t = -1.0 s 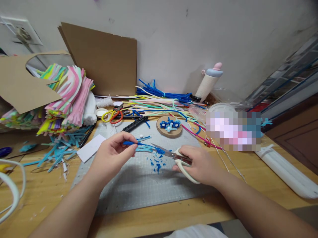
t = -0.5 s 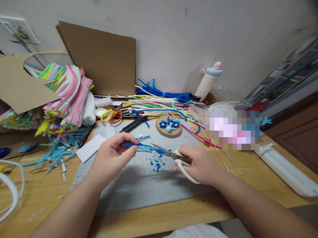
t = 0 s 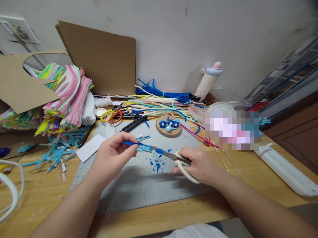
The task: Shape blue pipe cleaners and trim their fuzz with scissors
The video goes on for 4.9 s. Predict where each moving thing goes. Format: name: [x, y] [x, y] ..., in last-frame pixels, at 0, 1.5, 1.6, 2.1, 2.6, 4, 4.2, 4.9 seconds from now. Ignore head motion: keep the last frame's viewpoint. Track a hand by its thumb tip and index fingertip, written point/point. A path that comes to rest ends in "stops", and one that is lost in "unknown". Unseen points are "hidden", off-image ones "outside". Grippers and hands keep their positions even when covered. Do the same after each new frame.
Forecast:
left hand: [138, 145]/[137, 142] [140, 145]/[142, 147] [139, 145]/[141, 147] [139, 147]/[140, 148] [137, 147]/[140, 148] [133, 143]/[135, 142] [138, 146]/[139, 145] [147, 151]/[148, 152]
right hand: [173, 170]/[184, 166] [173, 169]/[182, 164] [173, 170]/[182, 165] [173, 170]/[182, 165] [172, 175]/[181, 167] [174, 167]/[182, 163] [174, 167]/[182, 164] [177, 164]/[185, 162]

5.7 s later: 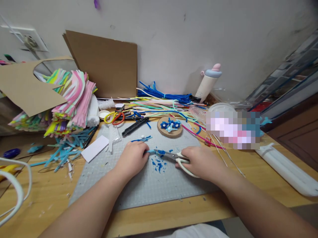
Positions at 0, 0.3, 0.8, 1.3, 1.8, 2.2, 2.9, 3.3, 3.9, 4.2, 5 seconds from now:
short light blue pipe cleaner: [151, 152] [149, 151] [148, 154] [148, 154] [145, 152] [135, 149] [142, 145] stops
short light blue pipe cleaner: hidden hidden [150, 149] [139, 145] [139, 147] hidden hidden hidden hidden hidden hidden
left hand: [149, 153]/[149, 155] [146, 151]/[147, 153] [149, 150]/[148, 154] [139, 146]/[139, 148] [139, 148]/[140, 152] [134, 150]/[134, 155] [145, 145]/[144, 144] [147, 147]/[144, 146] [143, 143]/[141, 143] stops
right hand: [178, 163]/[186, 162] [180, 162]/[188, 162] [179, 164]/[187, 164] [178, 166]/[187, 166] [177, 165]/[186, 164] [178, 164]/[187, 164] [174, 167]/[182, 160] [172, 171]/[181, 164] [172, 170]/[184, 168] [173, 168]/[183, 163] [172, 173]/[185, 168]

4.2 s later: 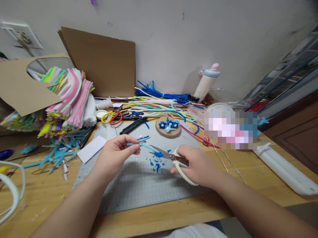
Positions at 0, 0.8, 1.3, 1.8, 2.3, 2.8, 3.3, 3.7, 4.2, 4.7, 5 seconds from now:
short light blue pipe cleaner: [140, 145] [141, 147] [140, 144] [142, 146] [144, 149] [144, 148] [147, 144] [141, 143] [142, 147] stops
left hand: [141, 145]/[139, 144] [142, 146]/[140, 145] [140, 144]/[138, 142] [144, 147]/[139, 146] [149, 150]/[143, 148] [145, 148]/[143, 147] [144, 148]/[144, 144] [140, 144]/[139, 143] [143, 149]/[139, 148] [143, 149]/[139, 147] [142, 146]/[139, 142]
right hand: [172, 168]/[181, 164] [170, 174]/[183, 168] [171, 174]/[182, 170] [170, 174]/[183, 168] [169, 177]/[181, 170] [169, 176]/[182, 172] [173, 165]/[184, 165] [171, 166]/[183, 164] [173, 168]/[181, 160] [171, 175]/[181, 166] [172, 172]/[183, 167]

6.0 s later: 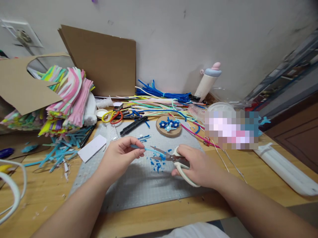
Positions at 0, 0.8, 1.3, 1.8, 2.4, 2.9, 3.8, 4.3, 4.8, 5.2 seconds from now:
white-handled scissors: [174, 159] [175, 160] [176, 159] [177, 160] [175, 159] [175, 161] [176, 163] [176, 163] [184, 151] [176, 156]
short light blue pipe cleaner: [143, 149] [142, 147] [141, 146] [140, 144] [143, 149] [143, 149] [141, 150] [141, 153] [138, 152] [135, 149]
left hand: [145, 150]/[143, 149] [144, 149]/[141, 147] [143, 147]/[140, 146] [141, 144]/[140, 140] [147, 149]/[143, 148] [147, 149]/[143, 147] [147, 151]/[144, 149] [148, 154]/[145, 154] [146, 153]/[144, 154] [145, 150]/[140, 150]
right hand: [171, 173]/[181, 163] [171, 175]/[183, 167] [172, 172]/[184, 169] [172, 174]/[184, 169] [171, 173]/[182, 166] [171, 176]/[184, 169] [171, 177]/[185, 172] [172, 177]/[184, 172] [178, 160]/[190, 162] [175, 166]/[183, 160]

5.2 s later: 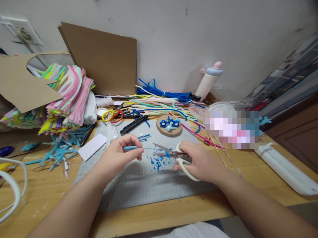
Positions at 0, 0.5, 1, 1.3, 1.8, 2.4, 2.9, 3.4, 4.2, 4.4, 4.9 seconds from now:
white-handled scissors: [176, 155] [176, 156] [176, 158] [176, 159] [179, 161] [175, 155] [174, 158] stops
short light blue pipe cleaner: [135, 148] [136, 149] [136, 150] [136, 147] [134, 144] stops
left hand: [145, 149]/[141, 149] [145, 151]/[141, 151] [146, 151]/[141, 150] [145, 149]/[140, 149] [142, 146]/[140, 144] [145, 144]/[142, 146] [146, 146]/[142, 146] [145, 145]/[141, 145] [143, 142]/[139, 144] [143, 142]/[139, 144] [144, 144]/[140, 145]
right hand: [175, 165]/[183, 159] [173, 169]/[182, 162] [172, 173]/[184, 165] [173, 174]/[185, 167] [175, 176]/[186, 170] [175, 165]/[181, 160] [174, 168]/[180, 163] [173, 169]/[181, 165] [172, 168]/[180, 165] [172, 170]/[181, 166] [172, 169]/[183, 167]

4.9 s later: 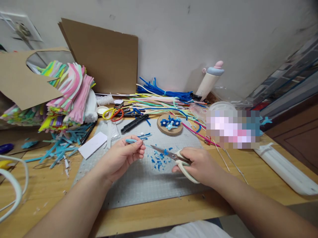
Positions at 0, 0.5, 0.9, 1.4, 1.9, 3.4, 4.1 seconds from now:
white-handled scissors: [177, 157] [178, 151] [176, 153] [176, 154] [175, 154] [179, 150] [177, 151]
short light blue pipe cleaner: hidden hidden hidden hidden hidden [128, 148] [135, 148]
left hand: [146, 143]/[141, 143] [146, 143]/[145, 141] [143, 140]/[143, 140] [145, 142]/[144, 142] [147, 142]/[146, 143] [133, 135]/[131, 134] [129, 152]/[124, 155]
right hand: [173, 168]/[184, 166] [177, 161]/[186, 158] [178, 161]/[184, 159] [178, 161]/[182, 159] [177, 162]/[183, 160] [175, 158]/[187, 159] [174, 159]/[184, 159]

